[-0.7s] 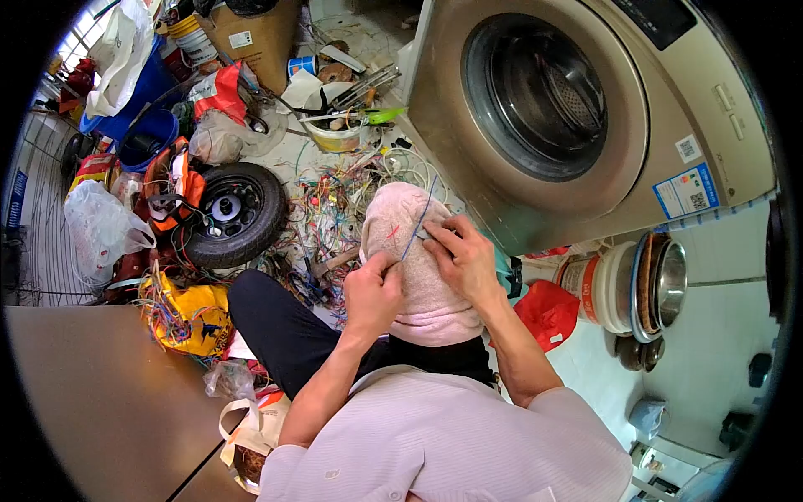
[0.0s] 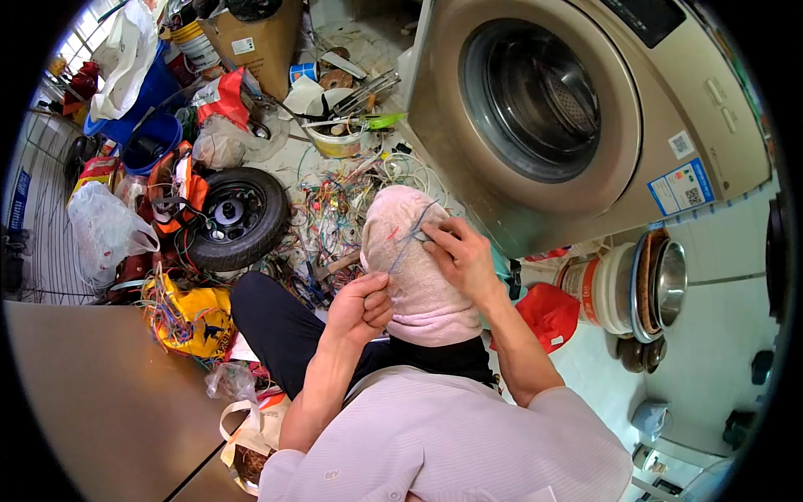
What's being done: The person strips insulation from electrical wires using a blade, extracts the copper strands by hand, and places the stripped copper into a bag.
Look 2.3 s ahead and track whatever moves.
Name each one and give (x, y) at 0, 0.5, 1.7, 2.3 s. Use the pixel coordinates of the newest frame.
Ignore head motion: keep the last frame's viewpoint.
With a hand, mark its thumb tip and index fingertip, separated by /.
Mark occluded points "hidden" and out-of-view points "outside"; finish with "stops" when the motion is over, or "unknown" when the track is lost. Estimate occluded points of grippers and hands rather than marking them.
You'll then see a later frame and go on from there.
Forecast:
thin blue insulated wire: (413, 236) (412, 236) (351, 296) (389, 240)
small metal blade: (423, 237) (423, 235) (432, 230) (430, 254)
left hand: (383, 275)/(379, 284) (383, 269)/(386, 277) (345, 318)/(348, 328) (372, 294)/(371, 274)
right hand: (430, 248)/(426, 228) (433, 246)/(430, 226) (438, 243)/(438, 219) (409, 265)/(412, 264)

